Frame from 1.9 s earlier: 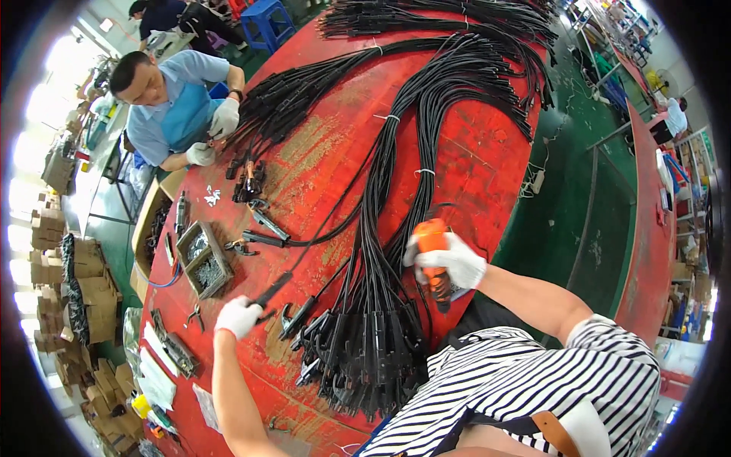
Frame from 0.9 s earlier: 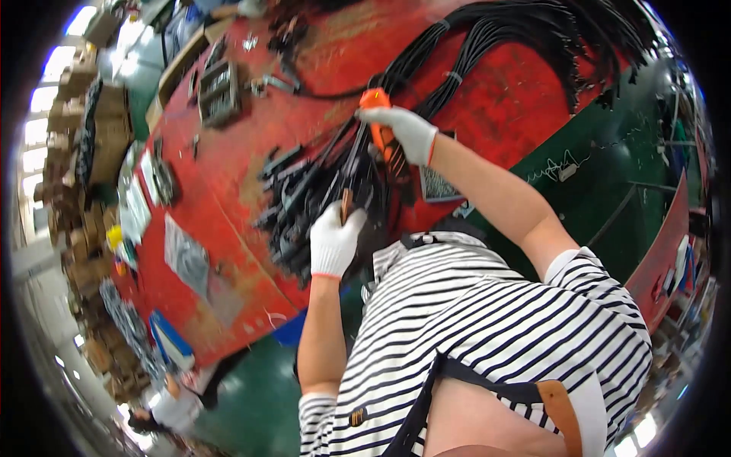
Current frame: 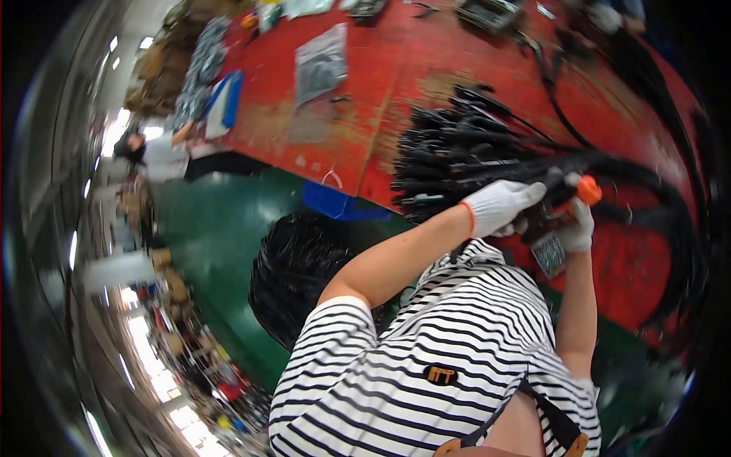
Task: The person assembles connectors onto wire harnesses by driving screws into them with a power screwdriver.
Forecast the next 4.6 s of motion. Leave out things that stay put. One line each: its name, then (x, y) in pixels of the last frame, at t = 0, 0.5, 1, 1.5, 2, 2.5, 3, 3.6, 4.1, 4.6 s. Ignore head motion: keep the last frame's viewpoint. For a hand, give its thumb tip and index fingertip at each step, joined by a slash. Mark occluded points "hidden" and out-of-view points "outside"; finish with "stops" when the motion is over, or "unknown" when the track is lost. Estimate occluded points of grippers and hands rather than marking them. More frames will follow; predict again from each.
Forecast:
orange power screwdriver: (568, 202) (582, 205) (594, 207) (599, 230) (629, 267) (601, 260) (597, 256) (595, 252) (618, 271) (627, 279)
black clamp connector with cable: (546, 197) (550, 190) (563, 210) (569, 220) (548, 200) stops
left hand: (542, 188)/(537, 212) (540, 206)/(522, 199) (554, 224)/(561, 231) (548, 211)/(558, 228) (528, 190)/(527, 225) (526, 191)/(525, 224) (525, 195)/(526, 217) (524, 199)/(533, 210) stops
right hand: (575, 203)/(566, 178) (591, 178)/(576, 164) (603, 186)/(596, 171) (610, 206)/(596, 186) (642, 260)/(650, 254) (606, 251)/(617, 252) (600, 246)/(611, 246) (596, 242)/(604, 239) (629, 267)/(639, 264) (641, 279)/(650, 274)

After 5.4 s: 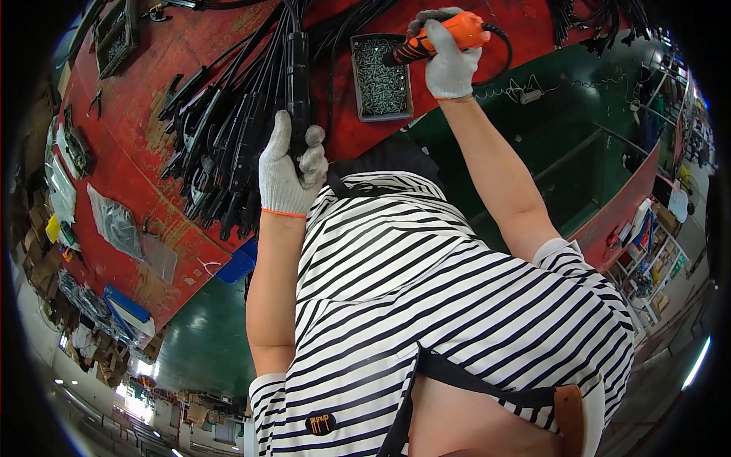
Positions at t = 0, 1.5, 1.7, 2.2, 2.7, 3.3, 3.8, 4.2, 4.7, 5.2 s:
orange power screwdriver: (437, 40) (496, 44) (473, 50) (444, 52) (435, 57) (404, 102) (401, 83) (368, 43) (397, 46) (394, 48)
black clamp connector with cable: (298, 88) (298, 78) (300, 78) (306, 79) (307, 78) (307, 90) (254, 95) (176, 95) (170, 75) (170, 75)
left hand: (276, 115)/(304, 104) (278, 100)/(313, 110) (280, 99)/(314, 106) (289, 98)/(318, 109) (290, 97)/(318, 108) (295, 103)/(315, 110) (254, 109)/(264, 103) (181, 120)/(174, 107) (174, 28)/(166, 20) (165, 21)/(172, 7)
right hand: (431, 24)/(438, 13) (575, 27)/(561, 1) (594, 29)/outside (560, 19)/outside (545, 32)/outside (405, 79)/(425, 2) (580, 143)/outside (433, 22)/outside (432, 27)/(438, 1) (419, 28)/(430, 10)

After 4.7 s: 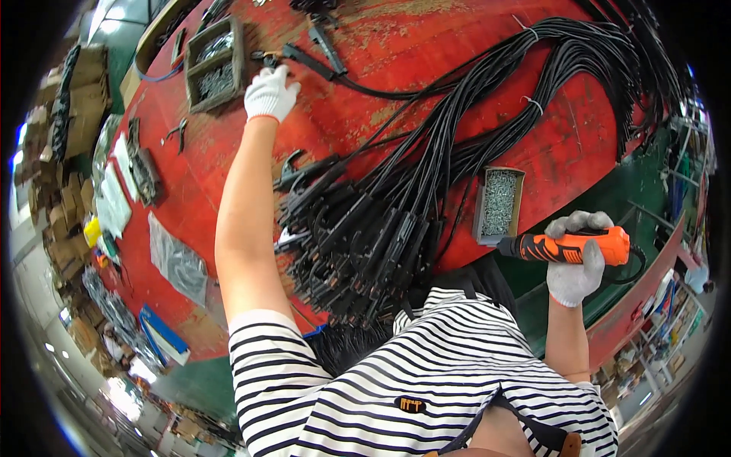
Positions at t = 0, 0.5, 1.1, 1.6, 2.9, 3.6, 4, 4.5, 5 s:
orange power screwdriver: (564, 247) (559, 244) (467, 217) (457, 229) (472, 261) (495, 242) (533, 231) (560, 200) (550, 189)
black clamp connector with cable: (302, 59) (300, 73) (354, 195) (433, 252) (452, 304) (475, 278) (472, 252) (463, 252) (465, 250)
left hand: (292, 88)/(281, 72) (277, 72)/(284, 56) (331, 205)/(321, 186) (441, 278)/(429, 257) (423, 279)/(445, 269) (442, 261)/(474, 255) (437, 256)/(461, 268) (419, 252)/(446, 268) (426, 257)/(444, 261)
right hand: (590, 246)/(594, 217) (581, 240)/(584, 214) (460, 189)/(434, 168) (440, 203)/(419, 196) (453, 271)/(432, 252) (478, 247)/(467, 228) (532, 203)/(519, 176) (556, 187)/(568, 174) (548, 176)/(562, 166)

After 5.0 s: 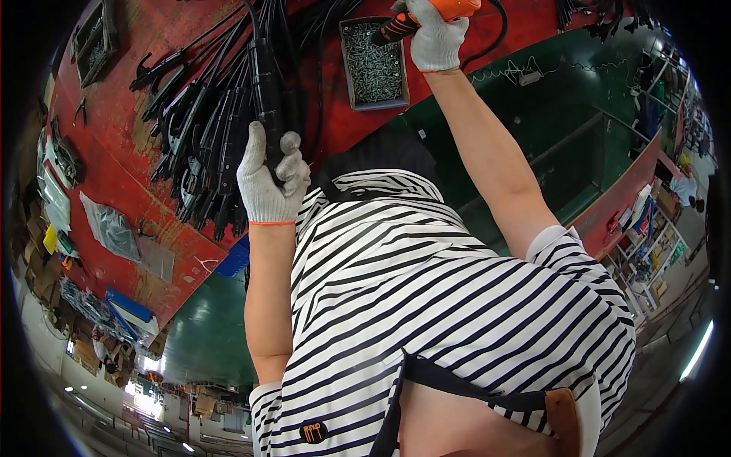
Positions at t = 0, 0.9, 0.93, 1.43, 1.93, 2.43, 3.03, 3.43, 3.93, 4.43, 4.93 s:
orange power screwdriver: (420, 17) (421, 8) (421, 8) (417, 5) (430, 3) (496, 15) (363, 30) (353, 37) (329, 64) (279, 147) (308, 90)
black clamp connector with cable: (266, 96) (269, 95) (269, 95) (268, 95) (269, 92) (276, 73) (285, 78) (284, 75) (278, 75) (278, 80) (249, 95)
left hand: (249, 126)/(278, 127) (251, 126)/(277, 133) (251, 126)/(277, 133) (255, 127)/(278, 131) (255, 121)/(279, 123) (254, 103)/(292, 116) (267, 103)/(285, 106) (260, 103)/(289, 104) (258, 103)/(283, 109) (262, 105)/(280, 100) (239, 117)/(256, 115)
right hand: (411, 1)/outside outside outside outside outside outside outside outside outside unknown

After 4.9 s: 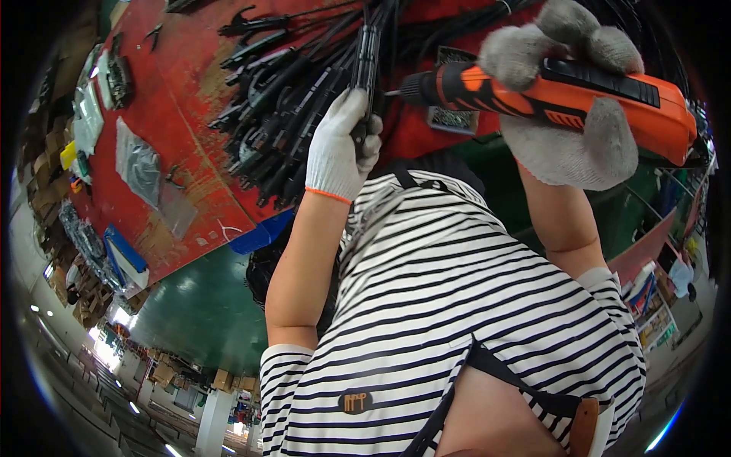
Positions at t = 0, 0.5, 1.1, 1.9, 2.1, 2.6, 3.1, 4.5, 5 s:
orange power screwdriver: (548, 97) (511, 53) (521, 78) (437, 49) (402, 61) (432, 68) (442, 70) (466, 67) (464, 76)
black clamp connector with cable: (364, 78) (246, 48) (255, 49) stops
black clamp connector with cable: hidden outside outside outside (364, 27) (426, 102) (466, 100) (457, 112) (478, 116)
left hand: (353, 92)/(363, 97) (234, 81)/(233, 62) outside (270, 49)/(276, 37) (349, 106)/(341, 71) (388, 136)/(384, 128) (383, 132)/(361, 105) (388, 85)/(413, 106) (384, 79)/(410, 99)
right hand: (611, 119)/(615, 42) (534, 50)/(528, 11) (539, 75)/(546, 59) (426, 33)/(403, 15) (386, 34)/(353, 21) (411, 49)/(388, 38) (409, 39)/(412, 52) (446, 46)/(429, 39) (436, 59)/(425, 54)

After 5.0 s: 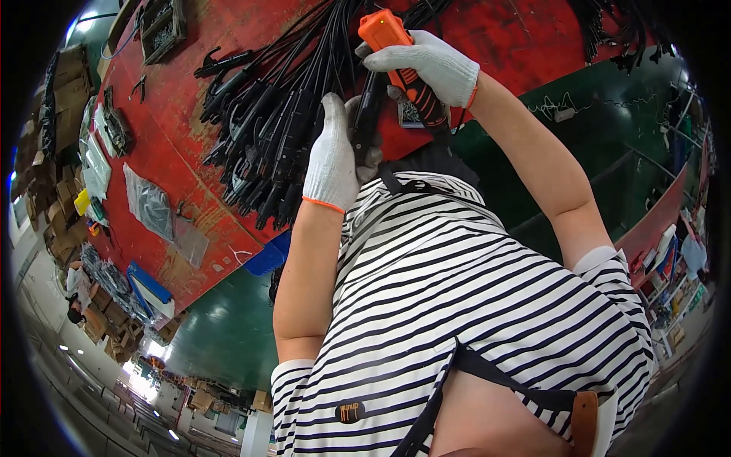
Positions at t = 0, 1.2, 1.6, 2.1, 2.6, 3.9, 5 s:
orange power screwdriver: (404, 71) (490, 58) (486, 60) (480, 62) (481, 59) (495, 60) (515, 86)
black clamp connector with cable: (368, 114) (358, 90) (363, 89) (362, 90) (362, 88) (370, 75) (382, 74)
left hand: (327, 95)/(366, 106) (334, 114)/(354, 107) (336, 114)/(356, 107) (338, 114)/(357, 105) (337, 111)/(357, 104) (345, 93)/(369, 99) (360, 88)/(376, 90)
right hand: (367, 63)/(365, 60) (487, 42)/(498, 31) (484, 53)/(496, 43) (469, 51)/(482, 40) (471, 47)/(480, 37) (558, 8)/outside (564, 55)/(557, 18)

